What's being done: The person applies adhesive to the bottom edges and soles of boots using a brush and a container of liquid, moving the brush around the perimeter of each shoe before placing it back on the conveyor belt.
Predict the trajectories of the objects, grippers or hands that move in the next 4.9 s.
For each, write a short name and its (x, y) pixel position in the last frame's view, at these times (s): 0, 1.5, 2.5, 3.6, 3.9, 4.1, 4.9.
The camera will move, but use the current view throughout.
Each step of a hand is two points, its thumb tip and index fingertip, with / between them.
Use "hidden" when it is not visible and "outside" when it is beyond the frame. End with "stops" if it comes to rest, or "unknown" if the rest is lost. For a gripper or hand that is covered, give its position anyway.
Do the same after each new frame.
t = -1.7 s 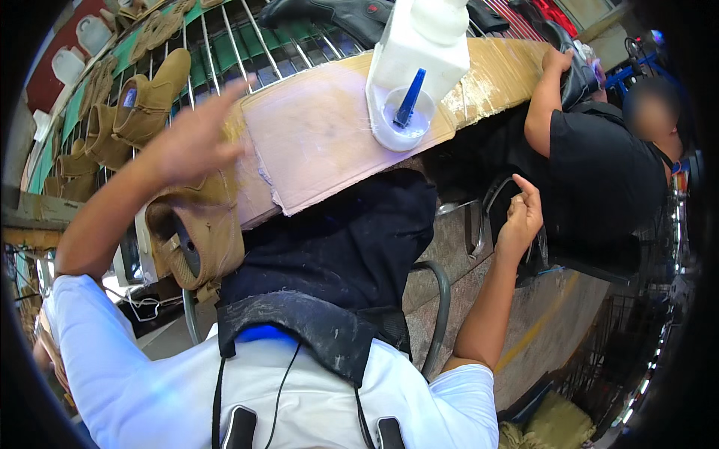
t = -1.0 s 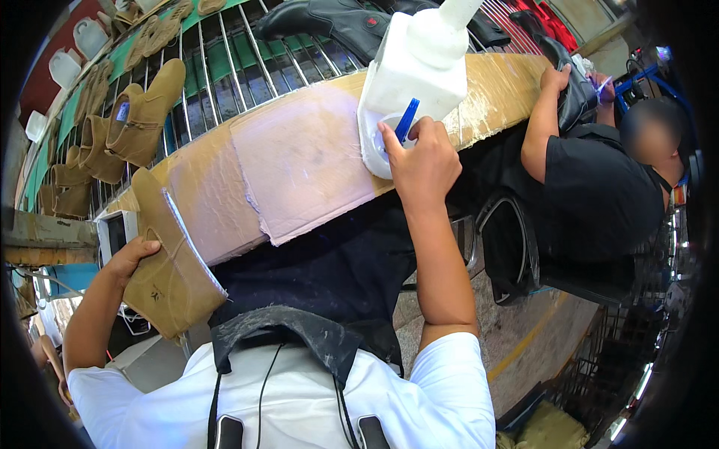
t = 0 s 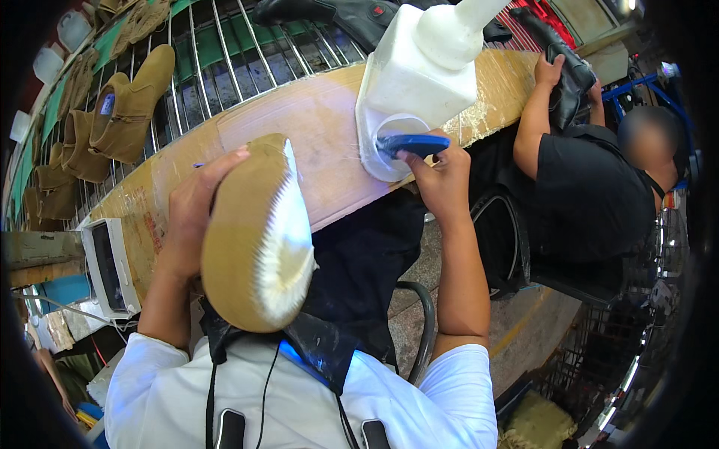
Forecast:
blue glue brush: (413, 145) (412, 152) (424, 177) (310, 259) (343, 262) (354, 237) (405, 148)
tan suede ankle boot: (256, 230) (256, 255) (252, 261) (255, 259) (248, 261) (252, 259) (262, 254)
left hand: (248, 203)/(240, 158) (248, 235)/(247, 199) (245, 250)/(242, 222) (251, 244)/(240, 218) (237, 237)/(219, 211) (245, 235)/(228, 204) (252, 244)/(248, 212)
right hand: (404, 155)/(411, 144) (406, 161)/(410, 146) (429, 172)/(431, 169) (314, 263)/(322, 247) (380, 272)/(369, 255) (382, 242)/(370, 232) (411, 144)/(419, 148)

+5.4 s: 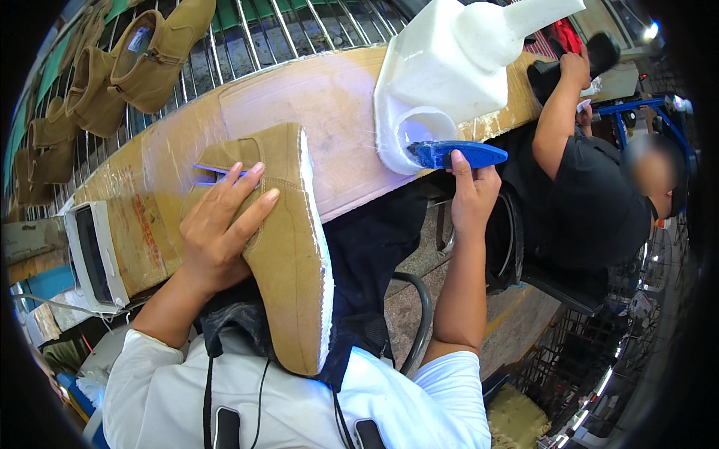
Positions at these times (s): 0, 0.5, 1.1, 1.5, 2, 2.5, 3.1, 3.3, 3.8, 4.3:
blue glue brush: (456, 155) (357, 163) (360, 173) (367, 198) (371, 197) (384, 226) (407, 312) (437, 299) (429, 321) (474, 276)
tan suede ankle boot: (283, 238) (277, 241) (279, 241) (281, 243) (282, 242) (280, 243) (288, 244) (295, 243) (307, 223) (317, 213)
left hand: (269, 227)/(274, 192) (263, 237)/(278, 200) (263, 234)/(281, 207) (268, 229)/(282, 207) (266, 231)/(278, 205) (264, 230)/(278, 199) (265, 224)/(294, 192) (256, 217)/(295, 183) (270, 208)/(286, 149) (275, 206)/(304, 133)
right hand: (454, 153)/(455, 154) (374, 151)/(362, 156) (370, 170)/(361, 171) (372, 204)/(368, 189) (376, 202)/(374, 184) (389, 236)/(384, 216) (406, 341)/(405, 297) (444, 340)/(428, 289) (426, 325)/(437, 304) (512, 315)/(478, 257)

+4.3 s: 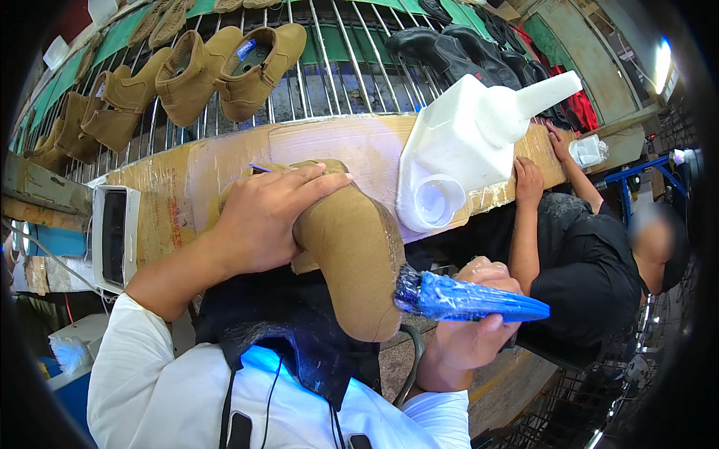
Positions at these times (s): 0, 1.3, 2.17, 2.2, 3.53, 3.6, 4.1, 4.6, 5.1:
blue glue brush: (470, 300) (444, 221) (452, 208) (453, 213) (423, 316) (427, 317) (446, 272) (443, 230) (407, 277)
tan suede ankle boot: (346, 245) (298, 200) (317, 253) (317, 254) (317, 245) (315, 245) (301, 245) (289, 245) (290, 246)
left hand: (309, 234)/(349, 178) (280, 232)/(275, 147) (296, 301)/(309, 208) (295, 301)/(307, 208) (301, 248)/(319, 181) (300, 246)/(318, 182) unknown
right hand: (498, 327)/(473, 289) (450, 225)/(453, 213) (470, 210)/(466, 195) (470, 218)/(466, 201) (416, 336)/(430, 305) (421, 337)/(432, 305) (440, 284)/(452, 261) (439, 235)/(446, 226) (412, 287)/(410, 266)

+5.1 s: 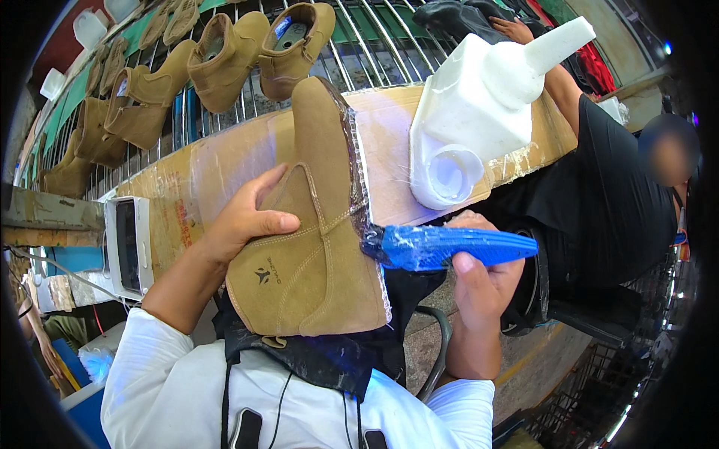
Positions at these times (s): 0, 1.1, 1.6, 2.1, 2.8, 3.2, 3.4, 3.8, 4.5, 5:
blue glue brush: (449, 247) (483, 324) (463, 308) (426, 173) (561, 253) (564, 239) (547, 229) (519, 224) (445, 187) (468, 192)
tan suede ankle boot: (317, 230) (272, 250) (256, 253) (295, 261) outside (394, 32) stops
tan suede ankle boot: (222, 62) (222, 62) (222, 62) (222, 62) (222, 62) (222, 62) (222, 62) (213, 66) (154, 205) (244, 308)
left hand: (296, 221)/(308, 171) (253, 188)/(299, 174) (367, 265)/(372, 237) (278, 228)/(318, 226) outside outside/(377, 3) (268, 24)/(254, 26) (211, 66)/(215, 55) (147, 233)/(147, 187) (259, 260)/(252, 233)
right hand: (456, 258)/(450, 235) (476, 342)/(498, 304) (478, 328)/(472, 272) (431, 191)/(437, 181) (568, 275)/(568, 257) (574, 258)/(574, 243) (560, 248)/(553, 231) (513, 229)/(520, 222) (440, 199)/(444, 188) (474, 188)/(472, 191)

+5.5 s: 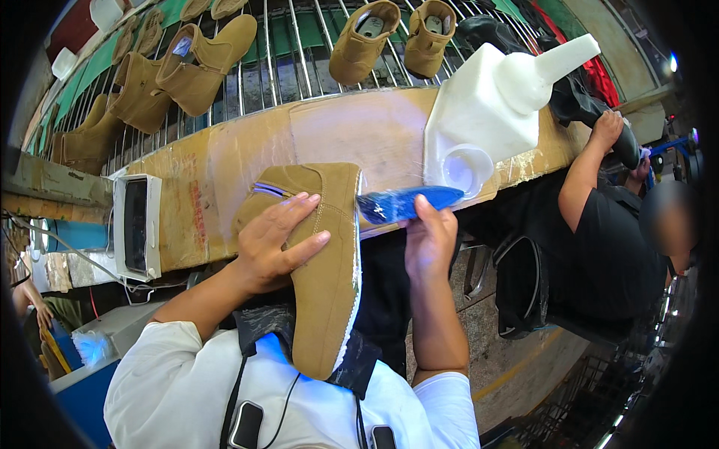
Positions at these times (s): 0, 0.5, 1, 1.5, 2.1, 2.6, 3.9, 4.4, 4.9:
blue glue brush: (409, 203) (408, 198) (410, 230) (421, 239) (439, 273) (448, 295) (499, 315) (528, 272) (510, 202)
tan suede ankle boot: (319, 258) (320, 258) (322, 258) (323, 259) (326, 260) (335, 260) (376, 245) (395, 200) (273, 124)
left hand: (316, 248)/(327, 234) (316, 250)/(331, 242) (317, 251)/(333, 241) (318, 251)/(334, 239) (323, 250)/(337, 235) (323, 246)/(353, 219) (337, 223)/(371, 175) (352, 213)/(379, 133) (278, 204)/(276, 156)
right hand: (423, 196)/(416, 195) (412, 194)/(409, 196) (410, 235)/(408, 223) (423, 242)/(423, 233) (435, 287)/(437, 270) (448, 311)/(450, 285) (524, 346)/(504, 301) (540, 314)/(542, 261) (505, 207)/(512, 197)

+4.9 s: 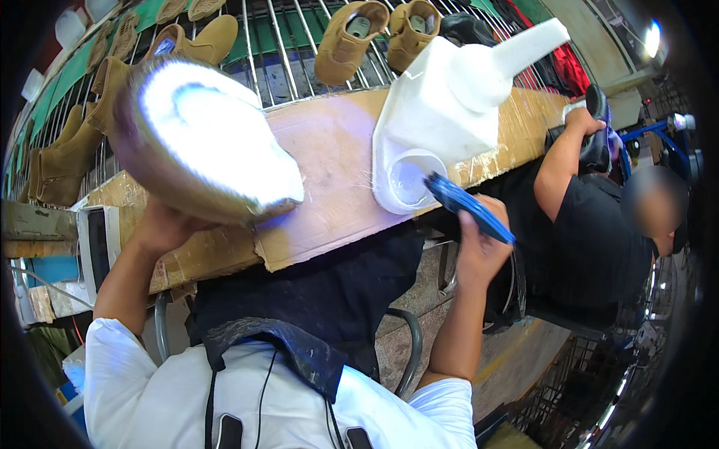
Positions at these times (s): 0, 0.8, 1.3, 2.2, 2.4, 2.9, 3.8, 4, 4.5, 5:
blue glue brush: (467, 208) (415, 175) (428, 240) (414, 295) (407, 307) (393, 334) (442, 253) (448, 193) (418, 241) (409, 292)
tan suede ankle boot: (202, 146) (294, 260) (290, 254) (289, 254) (292, 256) (279, 262) (271, 250) (272, 253) (269, 246) (265, 246)
left hand: (219, 226)/(213, 175) (273, 314)/(277, 215) (269, 319)/(270, 208) (272, 306)/(275, 194) (271, 299)/(277, 194) (257, 272)/(276, 191) (251, 244)/(268, 192) (248, 236)/(263, 190) (250, 220)/(261, 188) (240, 213)/(263, 188)
right hand: (462, 213)/(469, 202) (442, 179)/(426, 167) (446, 262)/(442, 223) (422, 334)/(426, 287) (412, 342)/(417, 301) (386, 349)/(403, 321) (445, 266)/(448, 249) (447, 201)/(454, 186) (433, 246)/(428, 227) (413, 308)/(411, 281)

